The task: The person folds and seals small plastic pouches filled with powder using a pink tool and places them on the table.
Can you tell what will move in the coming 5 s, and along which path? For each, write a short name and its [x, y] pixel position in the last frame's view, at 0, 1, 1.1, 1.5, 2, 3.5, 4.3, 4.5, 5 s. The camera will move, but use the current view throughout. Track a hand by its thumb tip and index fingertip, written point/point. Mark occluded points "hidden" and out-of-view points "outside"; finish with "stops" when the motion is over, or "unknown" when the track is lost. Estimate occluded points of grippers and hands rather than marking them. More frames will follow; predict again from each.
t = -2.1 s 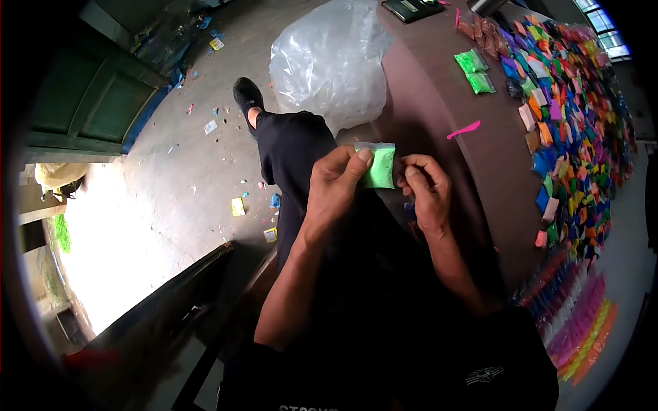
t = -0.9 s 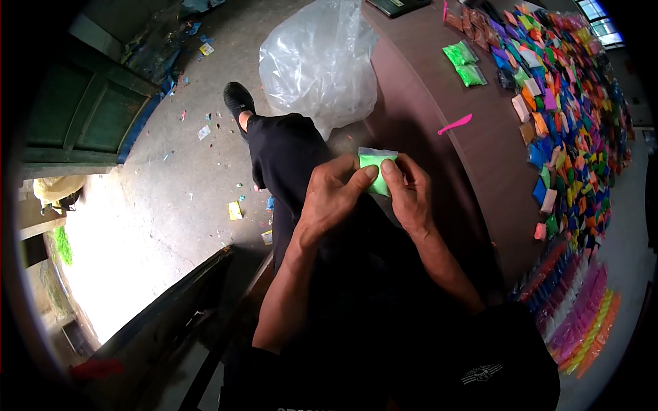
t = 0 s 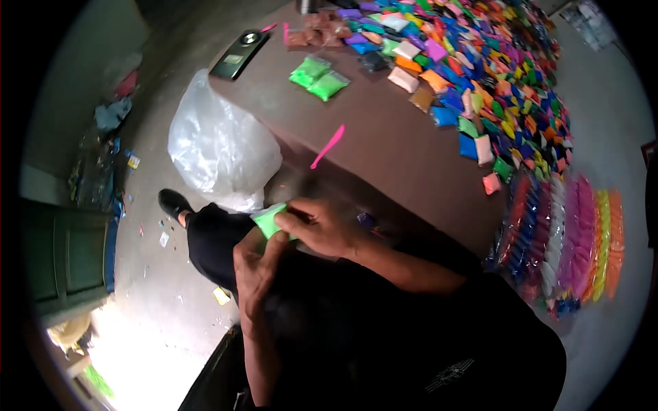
small green pouch: [270, 221] [281, 207] [278, 206] [278, 213] [279, 212] [285, 218] [284, 216] stops
left hand: [283, 231]/[283, 227] [292, 214]/[286, 212] [285, 217]/[282, 215] [276, 222]/[273, 220] [276, 224]/[276, 221] [275, 218]/[276, 216] [279, 218]/[280, 219] [276, 217]/[278, 217] [273, 218]/[276, 220]
right hand: [278, 220]/[287, 224] [288, 210]/[298, 205] [288, 209]/[300, 205] [288, 216]/[300, 210] [291, 215]/[293, 212] [293, 224]/[295, 216] [291, 224]/[288, 212] [289, 222]/[286, 212] [288, 218]/[285, 210]

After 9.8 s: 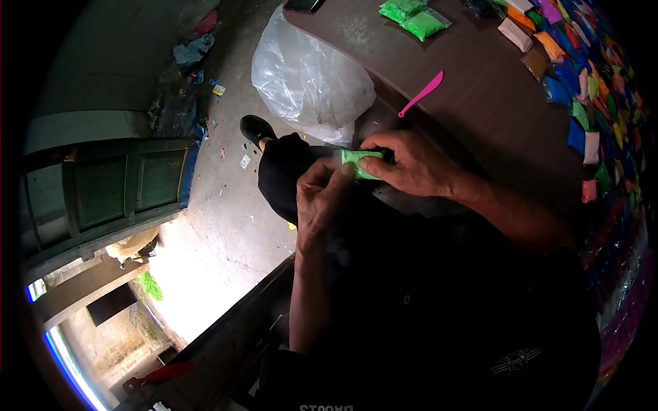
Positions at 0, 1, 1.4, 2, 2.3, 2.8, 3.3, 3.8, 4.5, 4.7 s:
small green pouch: [358, 161] [353, 162] [347, 159] [348, 161] [345, 165] [337, 180] [333, 178] [336, 184] stops
left hand: [348, 167]/[351, 167] [358, 175]/[358, 170] [356, 173]/[354, 157] [359, 177]/[355, 166] [356, 186]/[355, 171] [343, 203]/[344, 192] [329, 195]/[334, 187] [326, 192]/[333, 186] [337, 191]/[342, 185] [338, 192]/[342, 186]
right hand: [362, 164]/[366, 158] [362, 168]/[359, 158] [359, 162]/[358, 159] [355, 163]/[360, 163] [347, 163]/[349, 163] [341, 176]/[341, 172] [343, 177]/[342, 170] [345, 180]/[345, 174] [349, 176]/[348, 173] [347, 179]/[347, 179]

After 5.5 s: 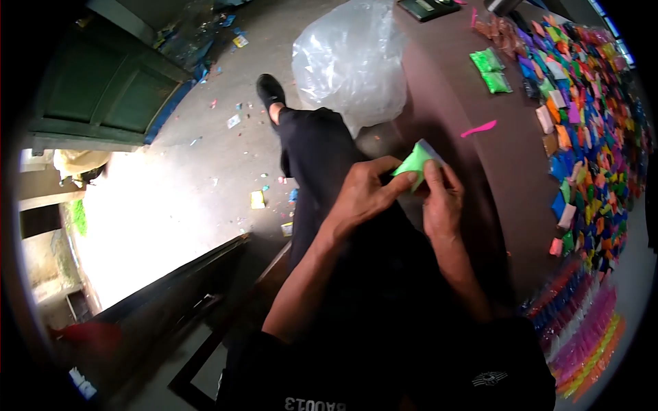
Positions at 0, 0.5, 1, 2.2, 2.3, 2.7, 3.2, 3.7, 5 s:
small green pouch: [416, 162] [417, 163] [416, 164] [406, 185] [405, 185] [427, 191] [464, 192] [489, 198] [527, 170]
left hand: [411, 177]/[401, 173] [414, 174]/[405, 170] [415, 173]/[404, 170] [407, 171]/[402, 179] [409, 174]/[404, 181] [438, 192]/[427, 191] [468, 205]/[457, 201] [494, 205]/[476, 205] [508, 136]/[502, 128]
right hand: [431, 161]/[420, 164] [429, 166]/[421, 160] [427, 165]/[419, 162] [413, 180]/[409, 178] [416, 179]/[410, 176] [442, 191]/[432, 186] [475, 194]/[468, 188] [502, 202]/[495, 198] [534, 170]/[535, 162]

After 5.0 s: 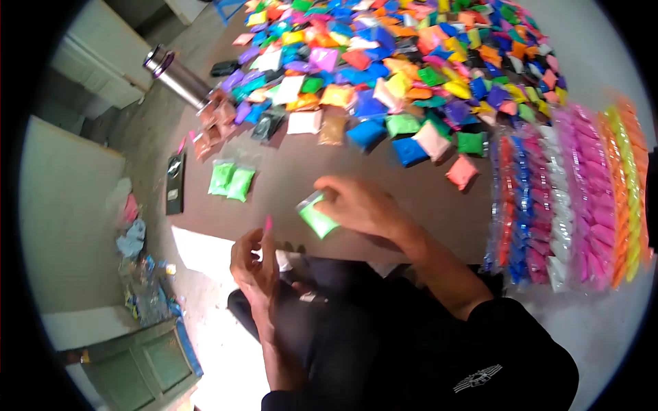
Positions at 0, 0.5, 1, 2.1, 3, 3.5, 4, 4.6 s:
pink plastic knife tool: [268, 227] [274, 227] [274, 229] [313, 193] [309, 219] [319, 213] [314, 199] [309, 217]
left hand: [268, 234]/[262, 233] [270, 239]/[267, 237] [270, 241]/[268, 240] [300, 204]/[300, 204] [298, 232]/[295, 230] [305, 226]/[303, 223] [301, 211]/[299, 210] [301, 229]/[298, 228]
right hand: [320, 208]/[322, 190] [337, 226]/[328, 207] [338, 229]/[325, 219] [337, 235]/[327, 228] [334, 232]/[327, 229] [334, 232]/[327, 228] [335, 233]/[328, 230] [335, 235]/[333, 232]

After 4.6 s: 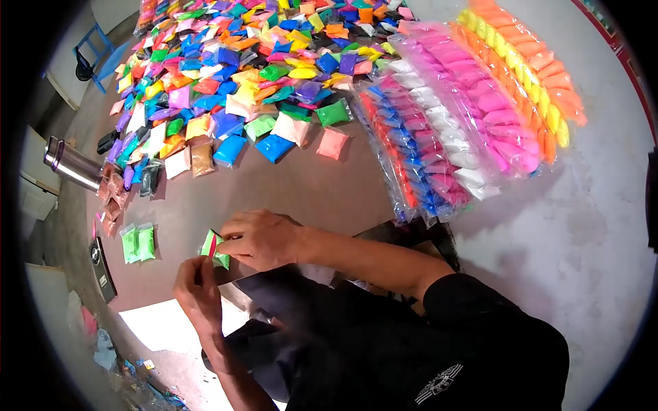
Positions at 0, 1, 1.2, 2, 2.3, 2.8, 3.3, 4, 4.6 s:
small green pouch: [215, 249] [211, 256] [209, 255] [213, 238] [234, 234] [228, 246] stops
pink plastic knife tool: [212, 249] [211, 251] [197, 255] [190, 280] [201, 274] [229, 249] [221, 241] [225, 236] [213, 250]
left hand: [204, 261]/[203, 261] [206, 263]/[203, 264] [192, 264]/[189, 265] [190, 291]/[190, 291] [200, 288]/[200, 288] [228, 262]/[224, 260] [217, 253]/[216, 253] [220, 253]/[218, 252] [213, 261]/[210, 262]
right hand: [234, 253]/[230, 251] [229, 253]/[219, 252] [230, 252]/[220, 251] [230, 242]/[223, 233] [247, 231]/[243, 215] [245, 249]/[233, 234] [245, 254]/[233, 239] [245, 258]/[233, 241] [245, 263]/[236, 241]

